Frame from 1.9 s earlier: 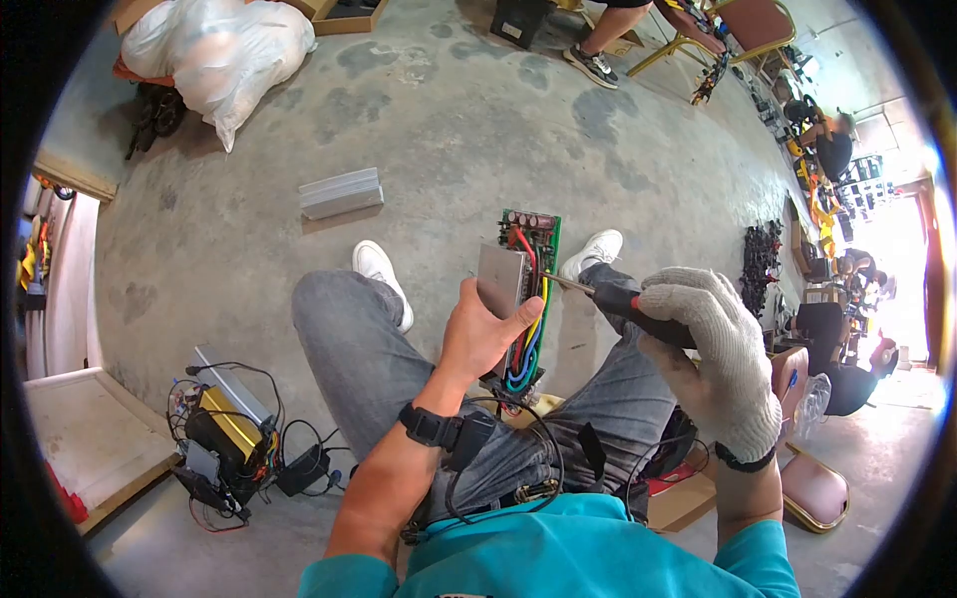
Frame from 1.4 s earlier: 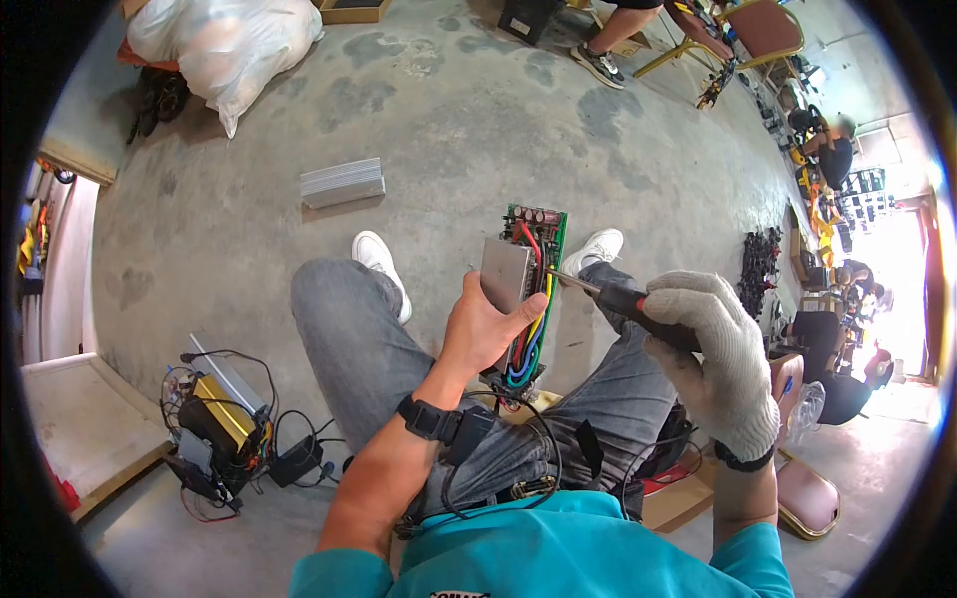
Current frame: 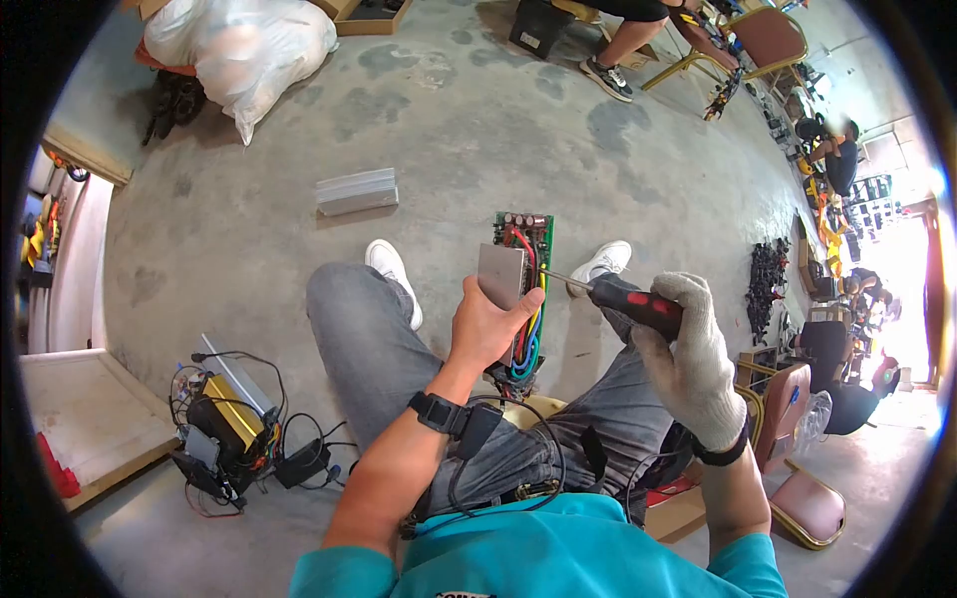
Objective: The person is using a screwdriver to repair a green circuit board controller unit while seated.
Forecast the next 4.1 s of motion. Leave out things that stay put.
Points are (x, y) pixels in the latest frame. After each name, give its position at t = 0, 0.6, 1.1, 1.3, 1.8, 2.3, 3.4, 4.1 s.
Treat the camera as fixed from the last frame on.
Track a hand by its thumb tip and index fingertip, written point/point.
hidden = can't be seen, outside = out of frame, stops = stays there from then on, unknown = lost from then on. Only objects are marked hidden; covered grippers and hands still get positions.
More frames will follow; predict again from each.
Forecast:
right hand: (643, 326)/(664, 277) (637, 331)/(661, 280) (640, 332)/(663, 285) (642, 326)/(668, 278) (642, 324)/(670, 272) (636, 321)/(669, 266) (638, 319)/(674, 257) (640, 324)/(668, 262)

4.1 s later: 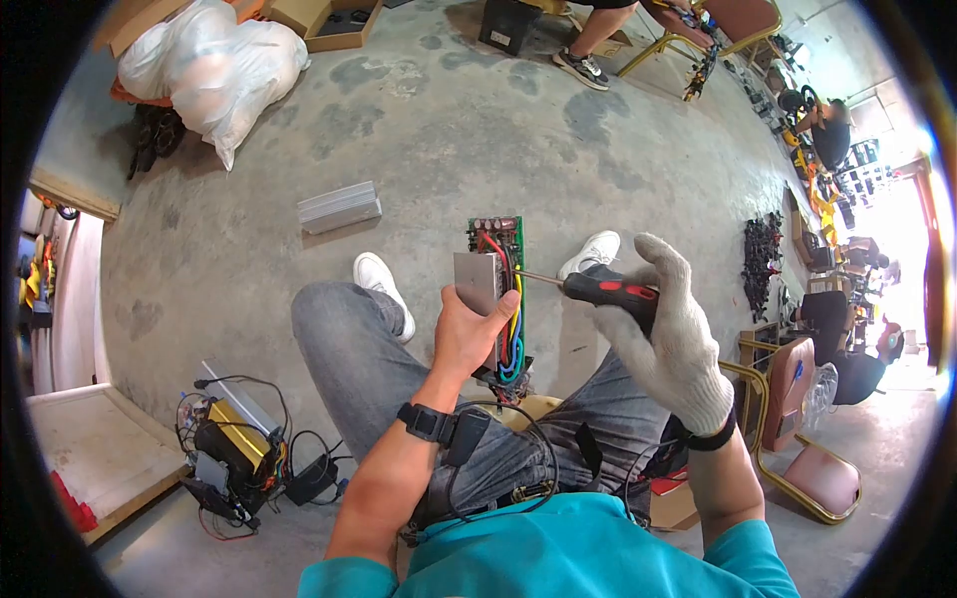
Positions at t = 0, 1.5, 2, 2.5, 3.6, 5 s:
green circuit board controller with heatsink and wires: (495, 306) (500, 304) (498, 305) (509, 311) (506, 313) (446, 268)
screwdriver with black and red handle: (589, 289) (603, 283) (608, 290) (546, 290) (535, 318) (540, 317)
left hand: (514, 297)/(467, 291) (513, 293)/(478, 290) (474, 279)/(498, 287) (490, 293)/(501, 297) (498, 332)/(492, 314) (447, 282)/(448, 269)
right hand: (618, 318)/(641, 251) (639, 290)/(645, 260) (584, 329)/(577, 309) (525, 325)/(542, 299) (519, 347)/(539, 322) (535, 315)/(545, 329)

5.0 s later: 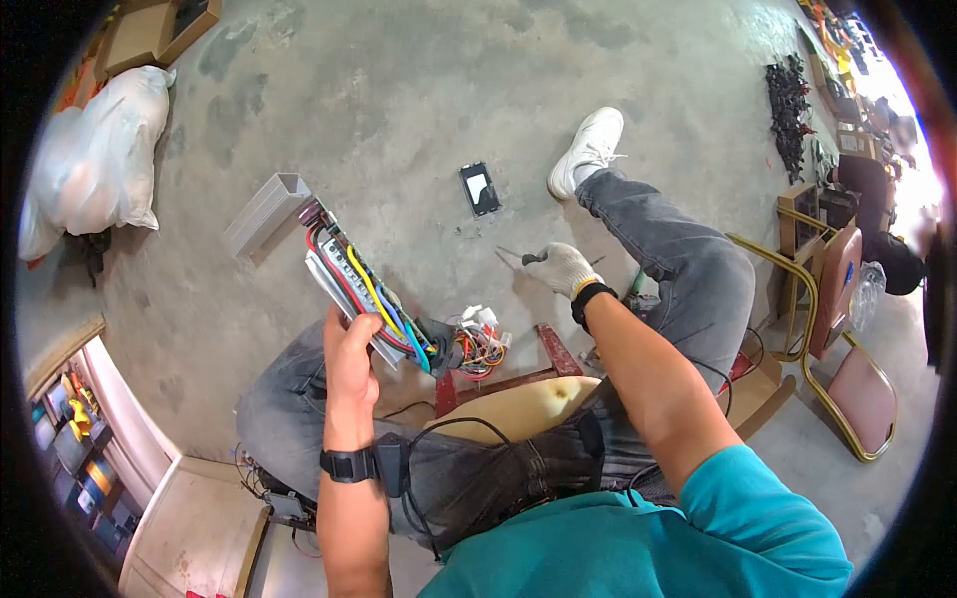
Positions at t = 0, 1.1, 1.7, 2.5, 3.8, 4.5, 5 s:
green circuit board controller with heatsink and wires: (365, 295) (380, 294) (401, 294) (413, 323) (410, 316) (411, 314) (415, 304)
screwdriver with black and red handle: (528, 259) (521, 239) (555, 253) (517, 426) (488, 386) (480, 401) (481, 400)
left hand: (370, 318)/(370, 290) (388, 329)/(385, 287) (400, 320)/(387, 297) (410, 349)/(404, 319) (407, 342)/(403, 316) (409, 336)/(400, 308) (414, 330)/(395, 303)
right hand: (520, 262)/(539, 269) (514, 243)/(529, 246) (569, 285)/(571, 259) (553, 470)/(551, 426) (505, 433)/(521, 379) (494, 442)/(540, 372) (503, 437)/(522, 394)

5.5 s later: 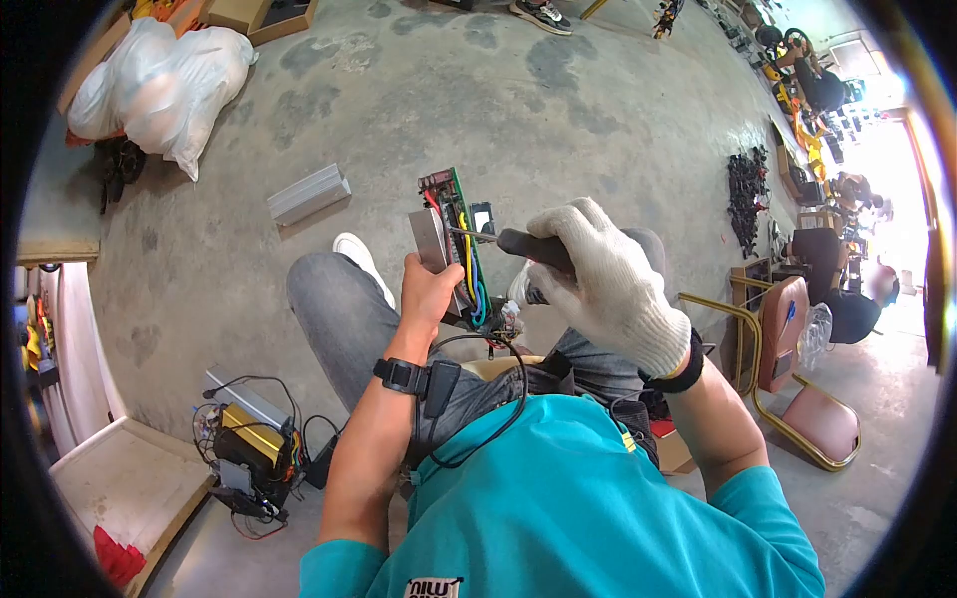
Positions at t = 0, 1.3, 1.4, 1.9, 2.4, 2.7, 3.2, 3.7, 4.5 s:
screwdriver with black and red handle: (514, 242) (499, 215) (504, 210) (491, 212) (497, 207) (491, 211) (493, 211) (504, 206) (502, 209)
left hand: (456, 268)/(437, 258) (454, 266)/(457, 264) (457, 267)/(460, 265) (455, 268)/(458, 264) (456, 266)/(458, 265) (457, 266)/(456, 261) (461, 266)/(454, 259) (464, 265)/(459, 259) (465, 266)/(466, 261)
right hand: (545, 274)/(538, 232) (496, 235)/(498, 180) (507, 224)/(513, 169) (513, 229)/(509, 172) (522, 219)/(515, 162) (511, 217)/(515, 161) (507, 223)/(509, 161) (510, 227)/(511, 168) (518, 218)/(523, 174)

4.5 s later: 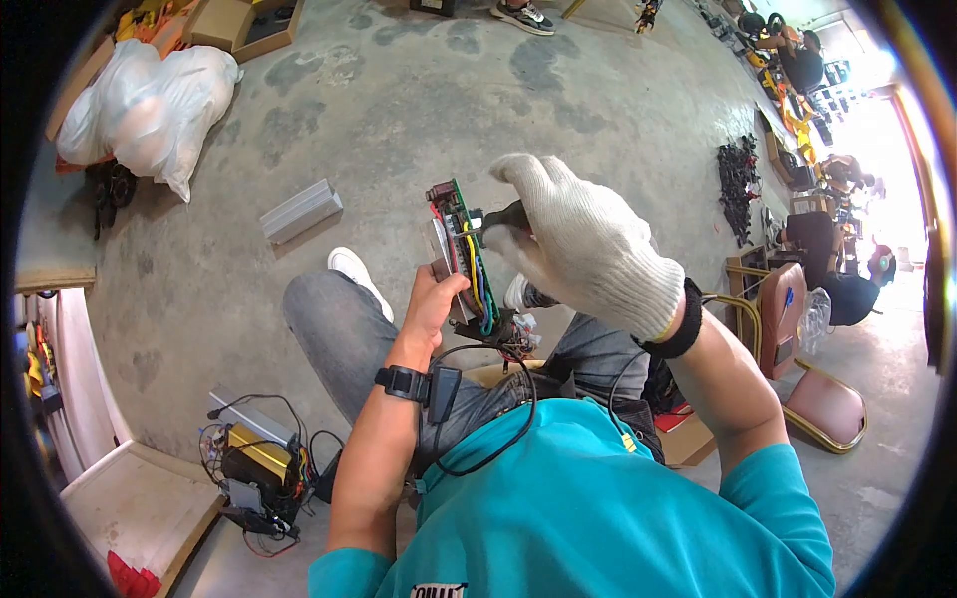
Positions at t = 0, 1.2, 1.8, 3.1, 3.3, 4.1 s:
green circuit board controller with heatsink and wires: (465, 262) (451, 278) (462, 295) (475, 301) (463, 306) (471, 311)
screwdriver with black and red handle: (496, 220) (538, 270) (510, 312) (524, 309) (521, 315) (513, 314)
left hand: (462, 276)/(462, 271) (452, 291)/(446, 281) (457, 304)/(448, 294) (413, 270)/(465, 279) (405, 275)/(451, 277) (418, 273)/(462, 275)
right hand: (512, 228)/(515, 184) (515, 300)/(510, 292) (501, 344)/(494, 314) (511, 334)/(509, 310) (509, 338)/(509, 315) (498, 334)/(511, 318)

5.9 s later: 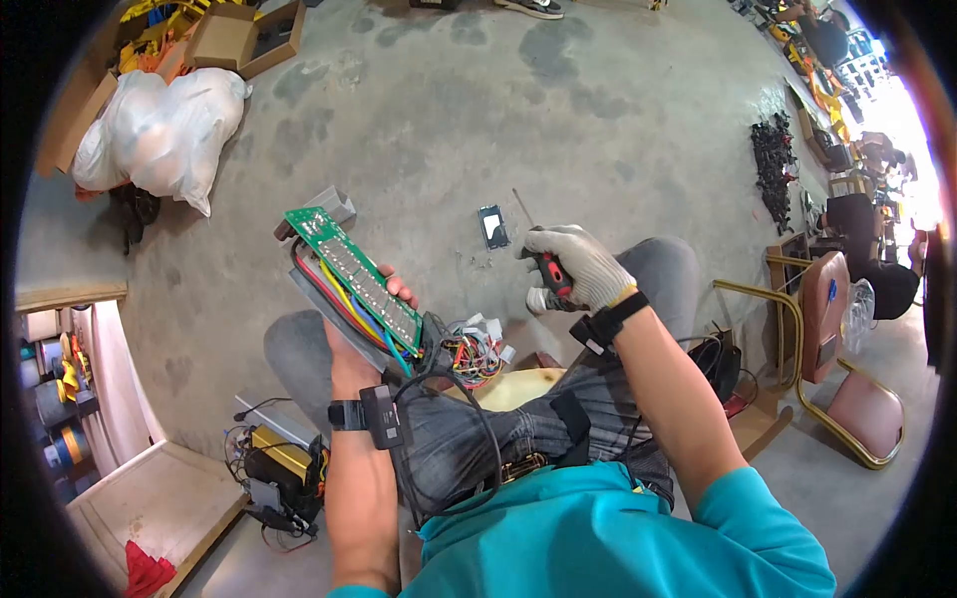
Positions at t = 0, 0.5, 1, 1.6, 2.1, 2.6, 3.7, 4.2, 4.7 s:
green circuit board controller with heatsink and wires: (357, 293) (369, 286) (369, 281) (371, 281) (381, 289) (377, 290) (399, 288) stops
screwdriver with black and red handle: (543, 251) (488, 271) (473, 278) (479, 278) (484, 278) (485, 278) (512, 304) (513, 309) (503, 311)
left hand: (335, 275)/(385, 269) (359, 271)/(405, 258) (369, 270)/(408, 264) (375, 267)/(410, 265) (369, 277)/(417, 271) (378, 274)/(419, 270) (366, 262)/(433, 258) (368, 262)/(435, 267) (375, 263)/(435, 263)
right hand: (523, 258)/(521, 254) (480, 270)/(489, 283) (469, 283)/(477, 297) (472, 286)/(482, 298) (478, 285)/(486, 294) (479, 285)/(489, 293) (529, 301)/(509, 301) (529, 313)/(513, 310) (515, 328)/(509, 309)

